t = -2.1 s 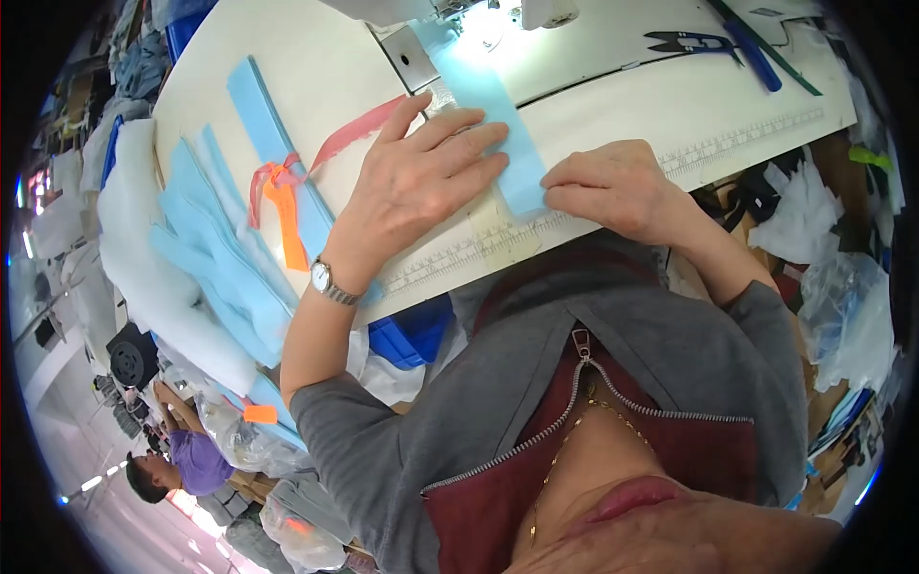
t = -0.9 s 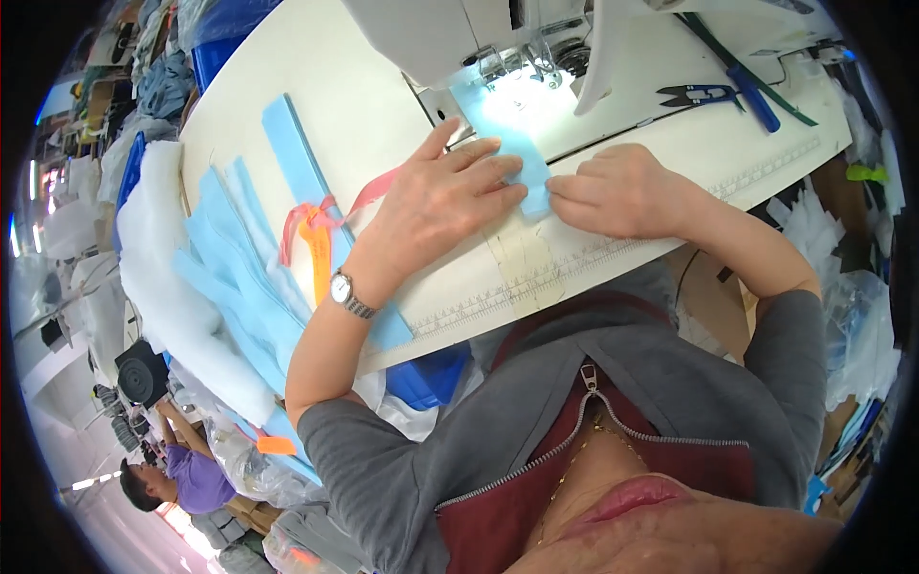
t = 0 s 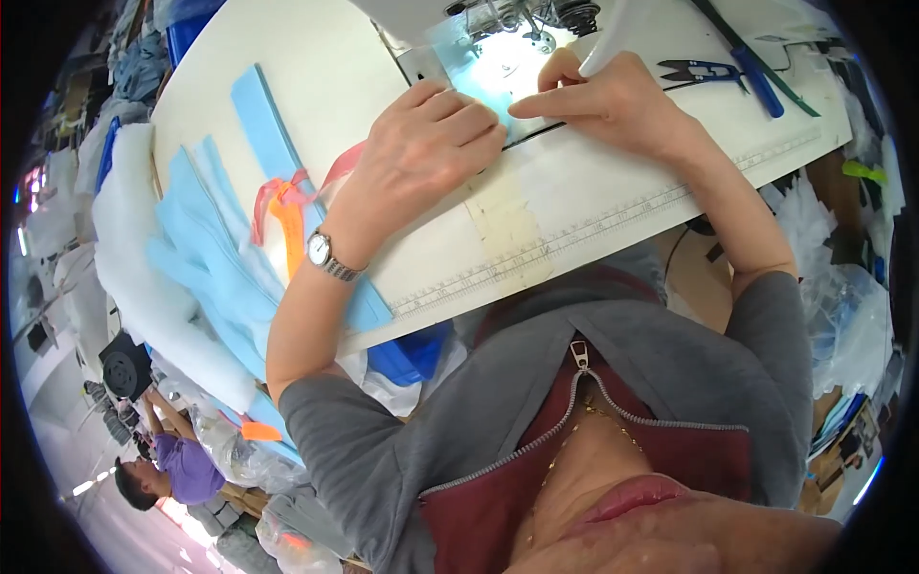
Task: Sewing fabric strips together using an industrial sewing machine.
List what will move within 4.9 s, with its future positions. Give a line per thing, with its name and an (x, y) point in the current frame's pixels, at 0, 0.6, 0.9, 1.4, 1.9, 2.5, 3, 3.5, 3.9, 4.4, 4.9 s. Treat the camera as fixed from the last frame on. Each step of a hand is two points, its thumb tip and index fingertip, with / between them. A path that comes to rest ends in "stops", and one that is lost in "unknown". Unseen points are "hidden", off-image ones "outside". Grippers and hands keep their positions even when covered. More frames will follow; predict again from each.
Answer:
light blue fabric strip: (478, 79) (476, 80) (480, 85) (471, 73) (463, 58) outside (317, 197) (259, 367) (244, 304) (222, 287) (222, 287)
left hand: (474, 151)/(495, 132) (485, 145)/(500, 131) (482, 148)/(503, 130) (474, 153)/(502, 128) (446, 80)/(454, 64) outside (291, 129)/(302, 79) (149, 217)/(118, 197) (235, 220)/(192, 202) (222, 252)/(199, 224) (187, 261)/(176, 238)
right hand: (555, 113)/(528, 117) (557, 112)/(529, 111) (559, 122)/(531, 125) (557, 123)/(523, 118) (540, 75)/(510, 62) (552, 63)/(530, 57) (406, 163)/(404, 136) (382, 317)/(393, 303) (308, 328)/(288, 304) (471, 346)/(480, 335) (758, 209)/(759, 209)

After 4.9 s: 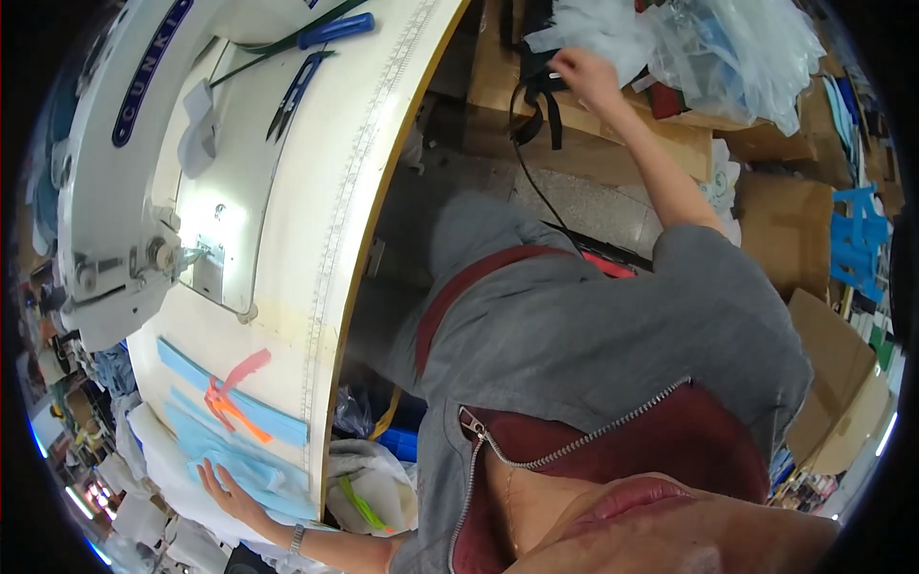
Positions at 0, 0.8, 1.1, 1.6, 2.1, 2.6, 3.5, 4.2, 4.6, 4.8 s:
light blue fabric strip: hidden hidden hidden hidden hidden hidden (301, 407) (299, 442) (306, 384) (292, 398)
white translucent interfacing strip: hidden hidden hidden (438, 200) (384, 305) (362, 314) (340, 377) (323, 313) (243, 360) (230, 383)
bundle of blue strips with red tie and orange tag: (223, 395) (223, 395) (223, 395) (221, 393) (225, 387) (225, 391) (241, 389) (217, 392) stops
left hand: (215, 468)/(203, 459) (214, 430)/(201, 417) (223, 434)/(210, 421) (227, 430)/(224, 427) (274, 404)/(266, 408) (248, 403)/(249, 412) (244, 396)/(241, 390) (283, 460)/(259, 450) (280, 391)/(254, 385) (265, 398)/(237, 392)
right hand: (549, 63)/(553, 62) outside outside (424, 231)/(412, 223) (355, 346)/(350, 339) (331, 349)/(338, 335) (313, 411)/(320, 392) (295, 326)/(295, 317) (273, 363)/(254, 360) (291, 377)/(267, 364)

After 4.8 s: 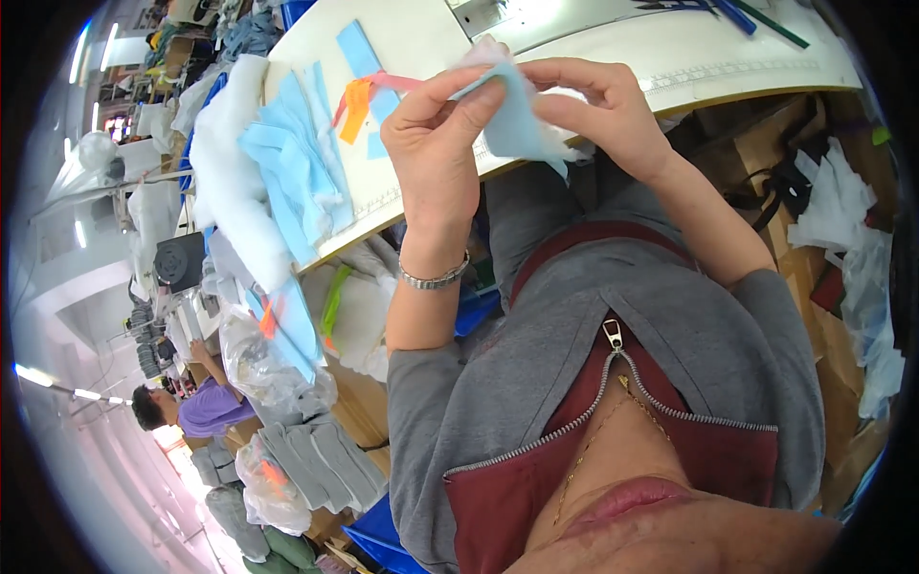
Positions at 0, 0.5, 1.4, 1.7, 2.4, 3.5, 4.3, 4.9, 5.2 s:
light blue fabric strip: (514, 122) (562, 149) (531, 103) (530, 102) (542, 98) (535, 77) (547, 112) (547, 127) (549, 128)
white translucent interfacing strip: (485, 55) (511, 54) (576, 128) (573, 125) (589, 123) (582, 106) (580, 186) (589, 200) hidden
left hand: (500, 95)/(485, 64) (511, 92)/(454, 32) (501, 40)/(503, 15) (504, 41)/(500, 16) (500, 27)/(492, 28) (483, 75)/(480, 48) (519, 207)/(534, 172) (556, 226)/(568, 214) (559, 224)/(573, 213)
right hand: (528, 112)/(515, 86) (543, 130)/(530, 113) (547, 68)/(531, 63) (547, 68)/(529, 62) (547, 52)/(529, 44) (578, 32)/(557, 9) (563, 183)/(568, 194) (563, 150)/(558, 191) (562, 143)/(560, 191)

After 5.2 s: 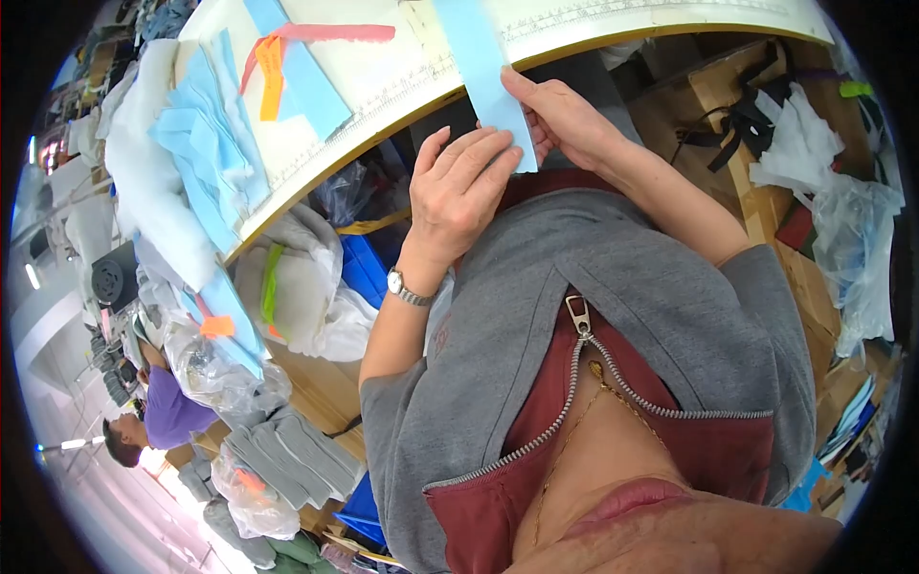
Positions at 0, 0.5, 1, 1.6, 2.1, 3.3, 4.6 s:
light blue fabric strip: (481, 60) (488, 68) (489, 68) (482, 45) (490, 41) (483, 48) (477, 50)
left hand: (500, 166)/(515, 151) (510, 172)/(515, 160) (514, 161)/(516, 154) (436, 68)/(437, 49) (437, 20)/(448, 6) (425, 18)/(442, 5) (447, 72)/(464, 54)
right hand: (497, 74)/(498, 130) (495, 94)/(493, 130) (549, 135)/(540, 105) (564, 148)/(554, 142) (575, 153)/(568, 146) (559, 160)/(560, 151) (542, 161)/(544, 149)

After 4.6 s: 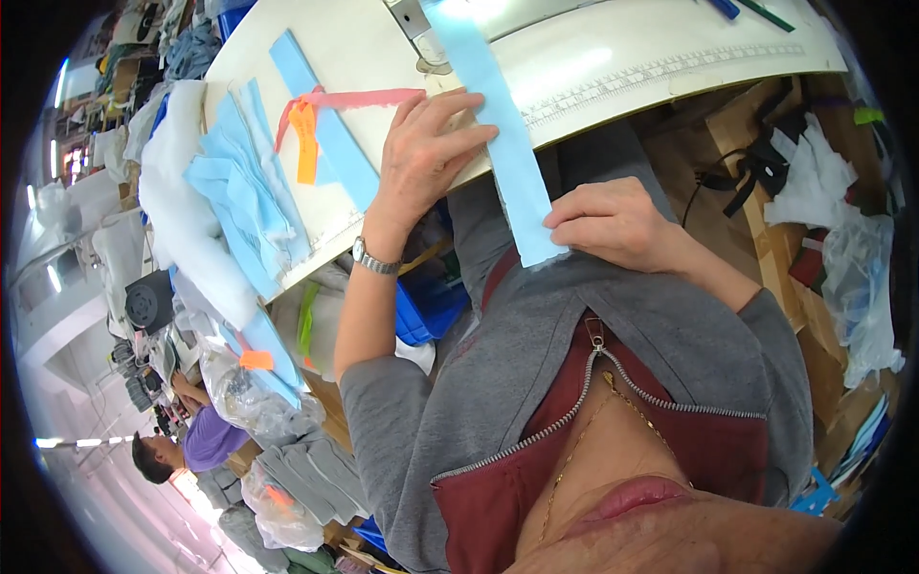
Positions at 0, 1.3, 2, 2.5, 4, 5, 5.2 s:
light blue fabric strip: (503, 126) (493, 104) (509, 110) (499, 110) (498, 110) (499, 132) (499, 125)
left hand: (475, 143)/(491, 127) (501, 152)/(496, 130) (436, 62)/(436, 55) (448, 48)/(444, 51) (443, 70)/(472, 59) (452, 100)/(473, 93) (463, 107)/(475, 97)
right hand: (561, 242)/(563, 232) (555, 218)/(549, 215) (570, 227)/(564, 220) (564, 229)/(564, 223) (561, 228)/(561, 222) (556, 243)/(563, 240) (555, 237)/(561, 234)

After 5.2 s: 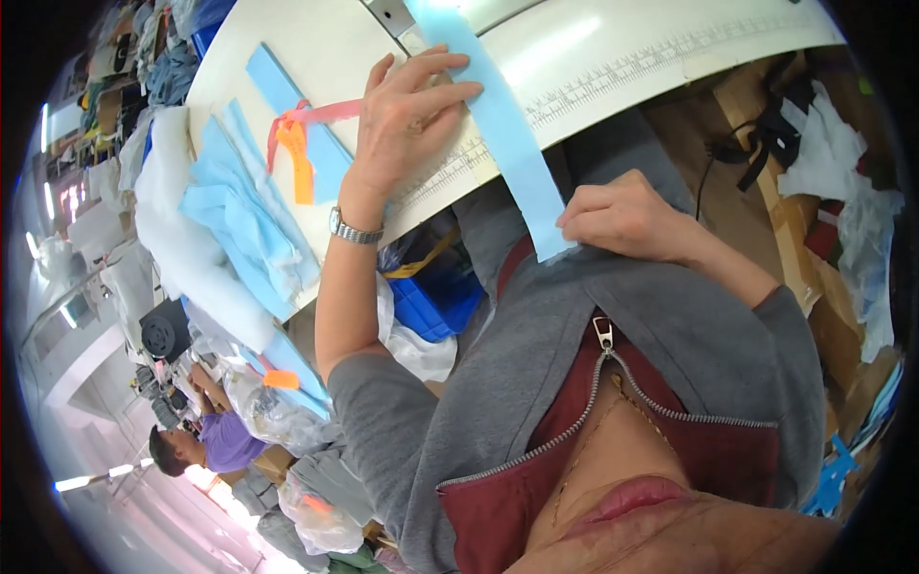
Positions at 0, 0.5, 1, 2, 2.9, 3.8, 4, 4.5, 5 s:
light blue fabric strip: (503, 122) (499, 108) (499, 105) (494, 100) (504, 85) (501, 96) (504, 93) (505, 109) (496, 93)
left hand: (460, 105)/(473, 92) (480, 121)/(475, 96) (482, 123)/(479, 94) (475, 101)/(469, 78) (487, 100)/(478, 74) (470, 115)/(499, 98) (475, 143)/(489, 120) (533, 173)/(511, 178) (538, 184)/(516, 175)
right hand: (572, 236)/(578, 233) (584, 233)/(580, 226) (574, 239)/(571, 233) (567, 220)/(573, 216) (600, 211)/(597, 201) (576, 205)/(582, 200) (586, 199)/(584, 193) (580, 199)/(580, 195) (582, 189)/(579, 183)

